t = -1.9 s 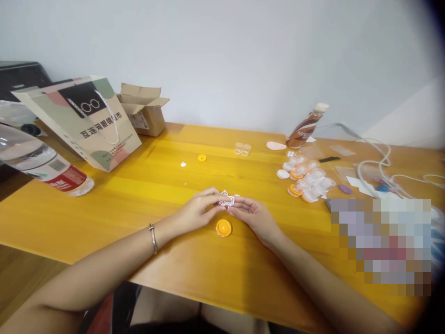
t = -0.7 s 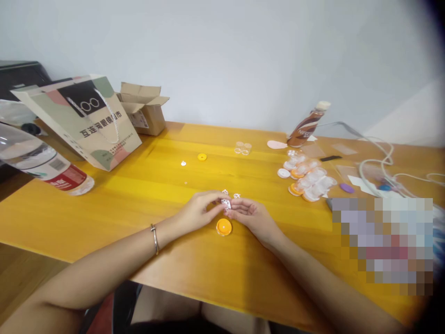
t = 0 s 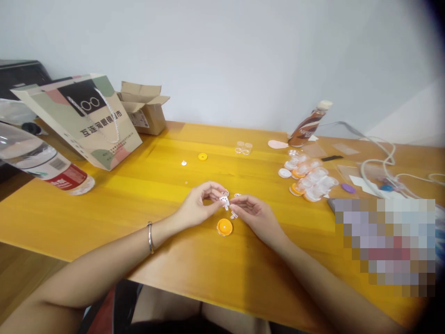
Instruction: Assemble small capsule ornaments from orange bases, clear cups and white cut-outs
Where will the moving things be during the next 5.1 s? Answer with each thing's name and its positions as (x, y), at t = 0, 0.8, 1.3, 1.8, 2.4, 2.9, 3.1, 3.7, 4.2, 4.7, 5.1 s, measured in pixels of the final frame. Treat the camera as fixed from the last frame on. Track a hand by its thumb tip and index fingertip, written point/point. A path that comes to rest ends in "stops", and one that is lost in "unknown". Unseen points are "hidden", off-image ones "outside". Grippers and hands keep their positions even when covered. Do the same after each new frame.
orange base with white bottom: (225, 227) (226, 222) (226, 222) (227, 220) (227, 219) (229, 220) (231, 216) (235, 211) (234, 217) (233, 212) (229, 218)
white patterned cut-out: (225, 200) (226, 216) (227, 218) (228, 215) (228, 215) (228, 214) (227, 210) (226, 206) (226, 209) (225, 206) (221, 214)
clear plastic cup: (240, 147) (240, 147) (240, 147) (242, 148) (234, 157) (229, 213) (228, 209) (225, 205) (225, 209) (223, 205) (219, 213)
left hand: (227, 202)/(226, 193) (226, 218)/(230, 217) (226, 224)/(230, 224) (239, 154)/(244, 140) (235, 160)/(235, 154) (230, 221)/(235, 212) (226, 215)/(229, 204) (225, 213)/(225, 196) (223, 214)/(230, 201) (222, 209)/(225, 197) (224, 211)/(210, 217)
right hand: (231, 209)/(231, 205) (225, 226)/(227, 219) (225, 227)/(226, 219) (228, 225)/(227, 215) (228, 225)/(227, 215) (228, 223)/(228, 217) (230, 219)/(230, 208) (231, 220)/(233, 203) (234, 216)/(231, 212) (229, 219)/(233, 207) (229, 224)/(228, 213)

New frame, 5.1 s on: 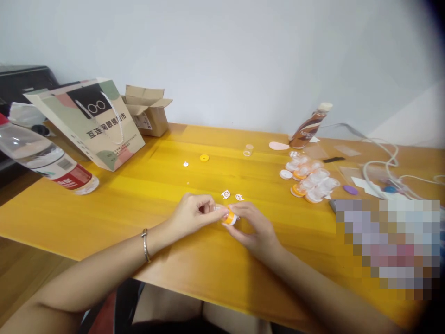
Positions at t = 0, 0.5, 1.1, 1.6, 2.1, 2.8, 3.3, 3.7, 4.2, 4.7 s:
orange base with white bottom: (230, 218) (234, 215) (235, 216) (236, 214) (234, 212) (234, 217) (234, 220) (235, 216) (240, 226) (234, 220)
white patterned cut-out: (222, 213) (222, 211) (224, 212) (228, 205) (225, 206) (226, 209) (226, 213) (226, 209) (228, 220) (226, 211)
clear plastic cup: (220, 212) (220, 211) (222, 211) (225, 201) (223, 204) (223, 207) (223, 212) (222, 207) (224, 218) (224, 209)
left hand: (225, 211)/(212, 216) (224, 219)/(223, 209) (228, 217)/(219, 213) (220, 213)/(232, 191) (223, 211)/(223, 201) (221, 213)/(232, 202) (223, 217)/(231, 211) (224, 218)/(232, 201) (227, 227)/(229, 219) (228, 223)/(228, 210)
right hand: (230, 224)/(229, 213) (230, 223)/(229, 209) (230, 224)/(231, 211) (238, 205)/(232, 211) (232, 216)/(232, 207) (237, 206)/(231, 213) (235, 213)/(237, 218) (232, 224)/(238, 211) (232, 233)/(241, 222) (237, 211)/(233, 215)

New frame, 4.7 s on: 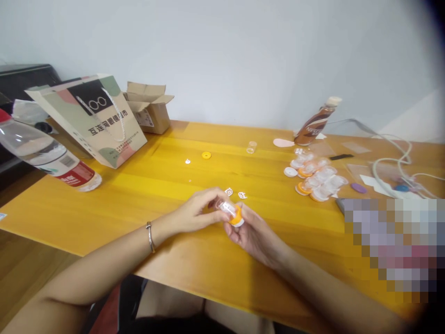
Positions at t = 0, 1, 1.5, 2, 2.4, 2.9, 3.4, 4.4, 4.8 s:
orange base with white bottom: (236, 218) (237, 204) (273, 184) (284, 189) (281, 186) stops
white patterned cut-out: (228, 209) (247, 205) (277, 182) hidden hidden hidden hidden hidden hidden
clear plastic cup: (226, 208) (249, 206) (278, 182) (288, 184) (285, 181) (274, 182) (288, 180) stops
white round disc: (291, 172) (291, 172) (291, 172) (291, 172) (286, 170) (247, 173) stops
small white round peg: (188, 161) (188, 161) (188, 161) (188, 161) (186, 162) hidden hidden (224, 217) (224, 217)
left hand: (230, 221)/(231, 208) (229, 206)/(237, 196) (209, 184)/(214, 180) (178, 164)/(182, 163) (185, 168)/(190, 161) (189, 169)/(195, 165) (215, 214)/(230, 210) (210, 182)/(211, 171) (208, 157)/(210, 154)
right hand: (240, 209)/(236, 213) (238, 210)/(234, 198) (269, 183)/(274, 180) (280, 183)/(283, 175) (272, 180)/(279, 176) (264, 182)/(266, 176) (279, 179)/(284, 168) (269, 185)/(267, 175) (264, 192)/(259, 185)

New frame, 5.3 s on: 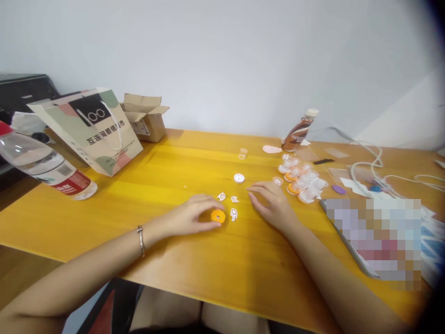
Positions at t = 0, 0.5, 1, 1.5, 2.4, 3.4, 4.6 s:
left hand: (219, 224)/(225, 211) (198, 193)/(201, 189) (185, 186)/(187, 189) (186, 186)/(183, 190) (212, 214)/(213, 217) (208, 223)/(217, 219) (210, 224)/(220, 216)
right hand: (252, 195)/(247, 192) (250, 197)/(246, 194) (225, 235)/(214, 226) (225, 238)/(211, 221) (223, 232)/(211, 222) (228, 224)/(214, 220) (226, 222)/(217, 217)

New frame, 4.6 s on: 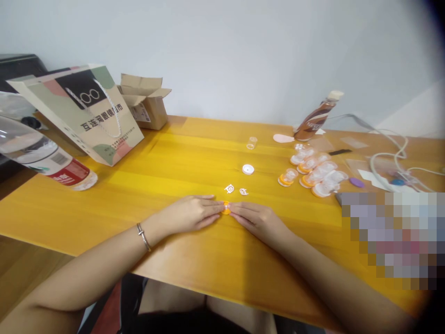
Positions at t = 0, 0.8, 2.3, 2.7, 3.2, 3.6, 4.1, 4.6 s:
orange round base disc: (227, 208) (226, 207) (233, 203) (233, 202) (232, 207) (232, 206) (235, 202) (240, 202)
tiny white round piece: hidden hidden (198, 200) hidden hidden hidden (232, 205) (238, 205)
left hand: (219, 218)/(230, 210) (220, 215)/(226, 210) (201, 200)/(199, 199) (195, 197)/(195, 199) (223, 213)/(228, 213) (221, 211)/(230, 212) (221, 210)/(235, 208) (183, 212)/(185, 207)
right hand: (236, 215)/(226, 210) (234, 215)/(223, 215) (235, 210)/(233, 199) (234, 210)/(233, 197) (232, 215)/(231, 201) (231, 216)/(231, 203) (234, 209)/(236, 199) (238, 205)/(244, 200)

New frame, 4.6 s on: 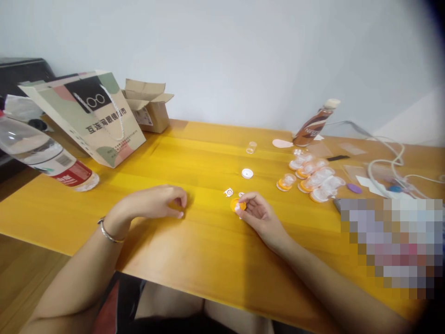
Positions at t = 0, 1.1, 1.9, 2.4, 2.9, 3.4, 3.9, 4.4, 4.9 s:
white round disc: (248, 173) (248, 173) (248, 173) (248, 173) (248, 173) (248, 173) (248, 173) (246, 171) (236, 191)
orange round base disc: (238, 206) (238, 208) (228, 215) (228, 215) (227, 217) (227, 218) (247, 193) (256, 189) (245, 197)
tiny white round piece: (181, 215) hidden (226, 216) (226, 216) (226, 216) (226, 216) hidden hidden hidden
left hand: (183, 214)/(185, 210) (206, 213)/(210, 215) (222, 210)/(228, 212) (224, 213)/(229, 214) (223, 212)/(227, 215) (228, 213)/(226, 206) (229, 184)/(231, 182) (248, 173)/(246, 169) (232, 193)/(238, 183)
right hand: (237, 209)/(243, 204) (237, 210)/(241, 205) (228, 218)/(227, 208) (227, 219)/(229, 205) (227, 219)/(231, 207) (227, 221)/(227, 214) (247, 201)/(247, 186) (253, 197)/(256, 182) (243, 203)/(243, 189)

